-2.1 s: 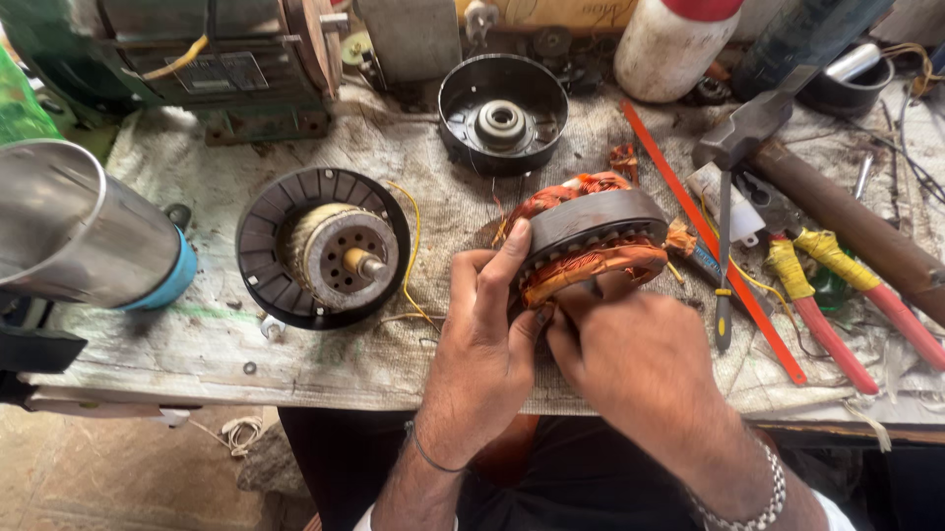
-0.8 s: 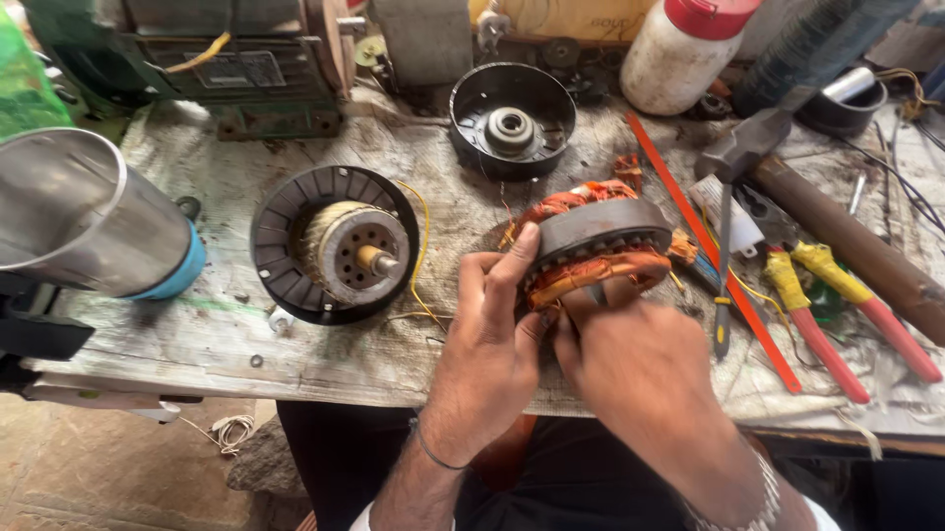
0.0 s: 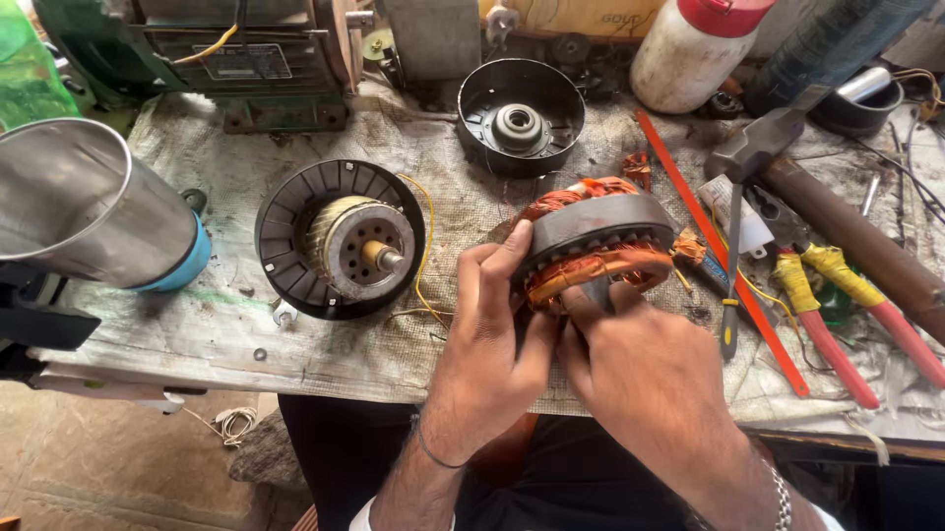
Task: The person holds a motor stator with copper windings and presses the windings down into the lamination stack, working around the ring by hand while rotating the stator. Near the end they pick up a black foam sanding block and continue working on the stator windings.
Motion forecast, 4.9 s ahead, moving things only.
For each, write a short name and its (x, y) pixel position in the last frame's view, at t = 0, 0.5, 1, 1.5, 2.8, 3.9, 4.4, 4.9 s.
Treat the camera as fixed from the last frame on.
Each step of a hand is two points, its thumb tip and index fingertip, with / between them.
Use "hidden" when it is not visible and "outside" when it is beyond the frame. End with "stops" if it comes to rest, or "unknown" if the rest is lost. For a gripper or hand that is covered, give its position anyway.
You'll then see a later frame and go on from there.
motor stator with copper windings: (595, 243) (596, 247) (624, 267) (612, 272) (615, 269) (618, 271) (617, 274) (610, 270)
black sanding pad: (594, 295) (602, 297) (620, 354) (620, 328) (624, 337) hidden hidden hidden
left hand: (540, 318)/(521, 220) (544, 307)/(516, 220) (569, 332)/(554, 245) (558, 342)/(539, 259) (573, 347)/(538, 260) (574, 342)/(541, 268) (575, 342)/(543, 274) (574, 340)/(537, 268)
right hand: (563, 329)/(573, 297) (565, 333)/(579, 314) (610, 367)/(622, 323) (579, 366)/(597, 333) (583, 365)/(609, 343) (587, 357)/(616, 352) (591, 363)/(618, 363) (590, 365)/(615, 362)

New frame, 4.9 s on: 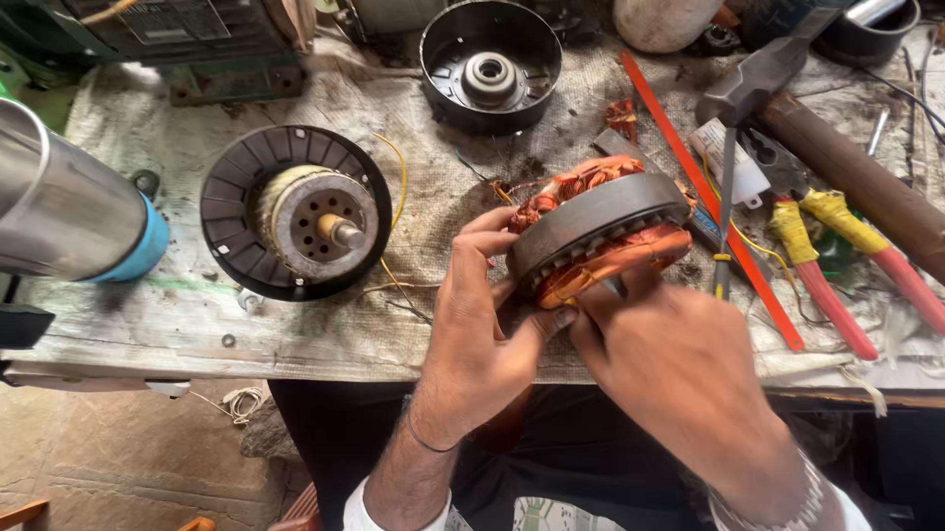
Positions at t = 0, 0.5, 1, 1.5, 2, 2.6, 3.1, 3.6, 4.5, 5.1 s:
left hand: (562, 306)/(520, 233) (558, 306)/(514, 233) (557, 307)/(511, 237) (557, 307)/(511, 238) (559, 302)/(528, 196) (557, 304)/(533, 203) (558, 307)/(529, 208) (562, 306)/(532, 209) (563, 312)/(534, 216) (566, 310)/(540, 214)
right hand: (582, 329)/(607, 325) (575, 329)/(594, 312) (570, 336)/(584, 311) (577, 332)/(583, 299) (571, 322)/(588, 305) (574, 326)/(589, 303) (574, 328)/(594, 320) (568, 326)/(593, 322) (558, 313)/(581, 303) (569, 322)/(586, 306)

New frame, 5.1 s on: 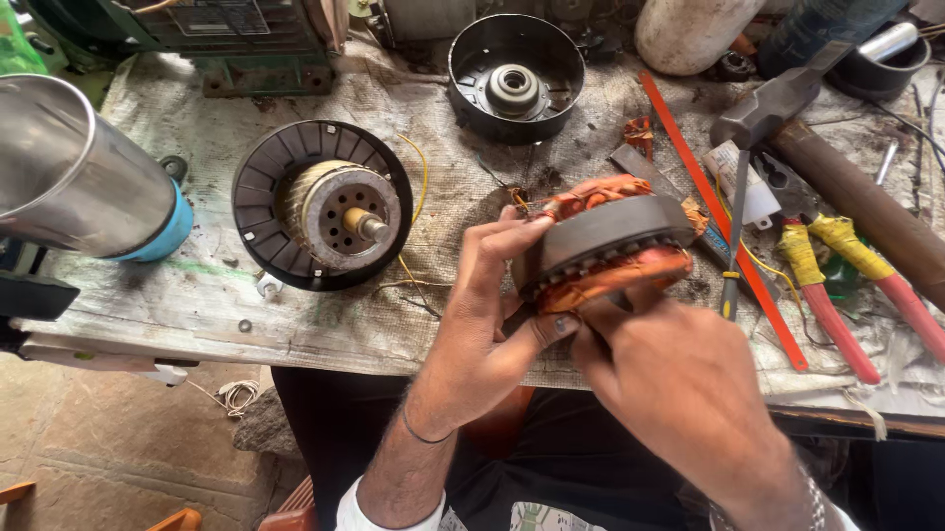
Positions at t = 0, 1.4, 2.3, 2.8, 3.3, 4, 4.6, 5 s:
black sanding pad: hidden (615, 306) (650, 346) (689, 377) (689, 375) (637, 347) (618, 340) (624, 326)
left hand: (573, 319)/(554, 223) (581, 321)/(558, 223) (556, 321)/(542, 213) (557, 283)/(510, 204) (576, 291)/(521, 216) (548, 293)/(517, 209) (580, 311)/(532, 209) (579, 311)/(538, 211)
right hand: (575, 332)/(592, 317) (574, 327)/(603, 316) (628, 390)/(654, 324) (750, 373)/(642, 326) (742, 381)/(650, 317) (620, 352)/(612, 311) (596, 376)/(623, 280) (613, 325)/(601, 289)

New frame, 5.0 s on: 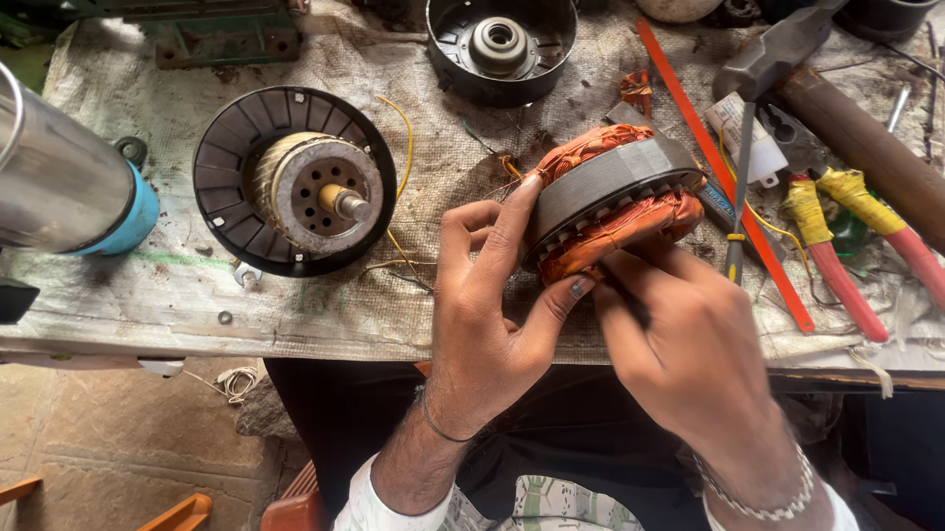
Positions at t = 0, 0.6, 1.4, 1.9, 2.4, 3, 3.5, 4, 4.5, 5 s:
black sanding pad: (623, 295) (597, 316) (596, 309) stops
right hand: (613, 295)/(599, 259) (577, 314)/(588, 294) (588, 307)/(583, 262) (612, 325)/(599, 269) (601, 320)/(591, 256) (595, 309)/(594, 276) (603, 321)/(594, 267) (596, 312)/(586, 253) (594, 318)/(589, 272) (605, 327)/(584, 259)

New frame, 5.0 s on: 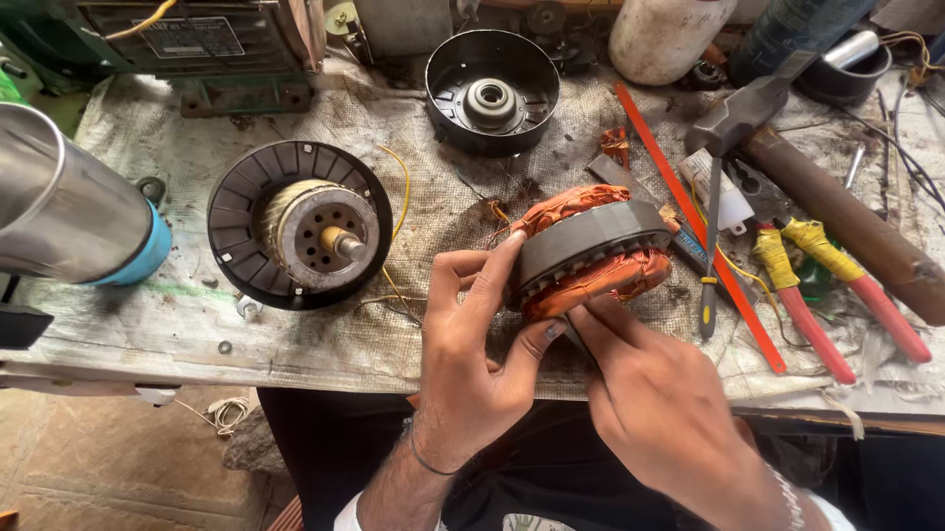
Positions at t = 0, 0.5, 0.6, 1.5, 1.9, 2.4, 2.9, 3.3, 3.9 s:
motor stator with copper windings: (589, 249) (592, 249) (592, 248) (589, 249) (579, 246) (581, 248) (571, 257) (565, 246) (570, 238)
black sanding pad: (579, 342) (576, 336) (573, 335) (574, 336) (563, 330) (561, 337) (573, 353) (577, 331) (662, 328)
left hand: (552, 324)/(519, 234) (556, 322)/(520, 230) (551, 321)/(517, 231) (549, 322)/(513, 230) (533, 318)/(504, 225) (553, 311)/(511, 218) (527, 323)/(504, 233) (539, 309)/(495, 230) (549, 300)/(496, 227)
right hand: (592, 364)/(571, 297) (587, 361)/(576, 311) (583, 357)/(574, 308) (577, 357)/(563, 311) (579, 357)/(569, 296) (576, 350)/(571, 318) (550, 379)/(557, 320) (565, 362)/(567, 307) (685, 326)/(663, 302)

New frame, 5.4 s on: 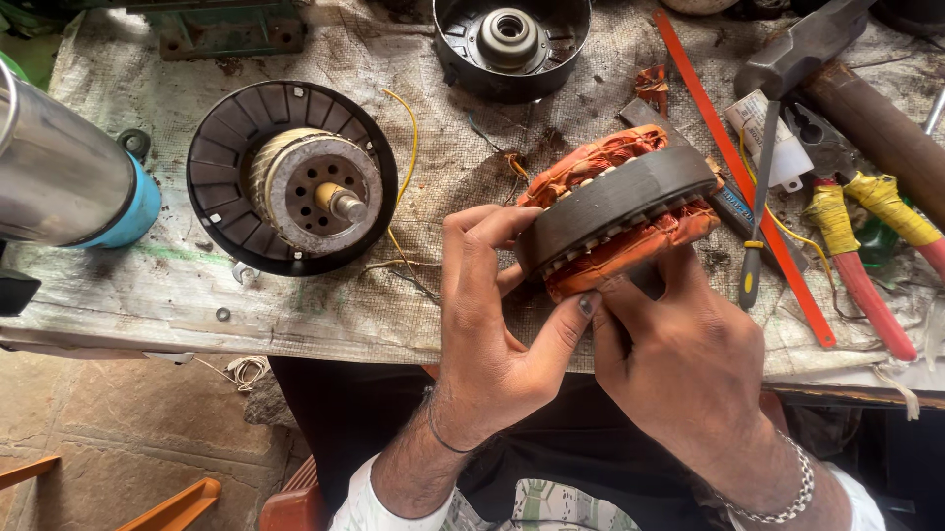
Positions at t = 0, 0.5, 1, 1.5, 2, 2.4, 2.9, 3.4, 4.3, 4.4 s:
left hand: (585, 290)/(535, 215) (590, 287)/(544, 199) (601, 292)/(546, 210) (592, 284)/(547, 199) (593, 294)/(550, 207) stops
right hand: (601, 311)/(603, 286) (597, 294)/(610, 290) (607, 301)/(616, 295) (605, 312)/(611, 289) (601, 309)/(602, 289) (610, 321)/(617, 307) (596, 306)/(601, 284) (593, 307)/(589, 278) (628, 314)/(623, 309) (626, 316)/(619, 307)

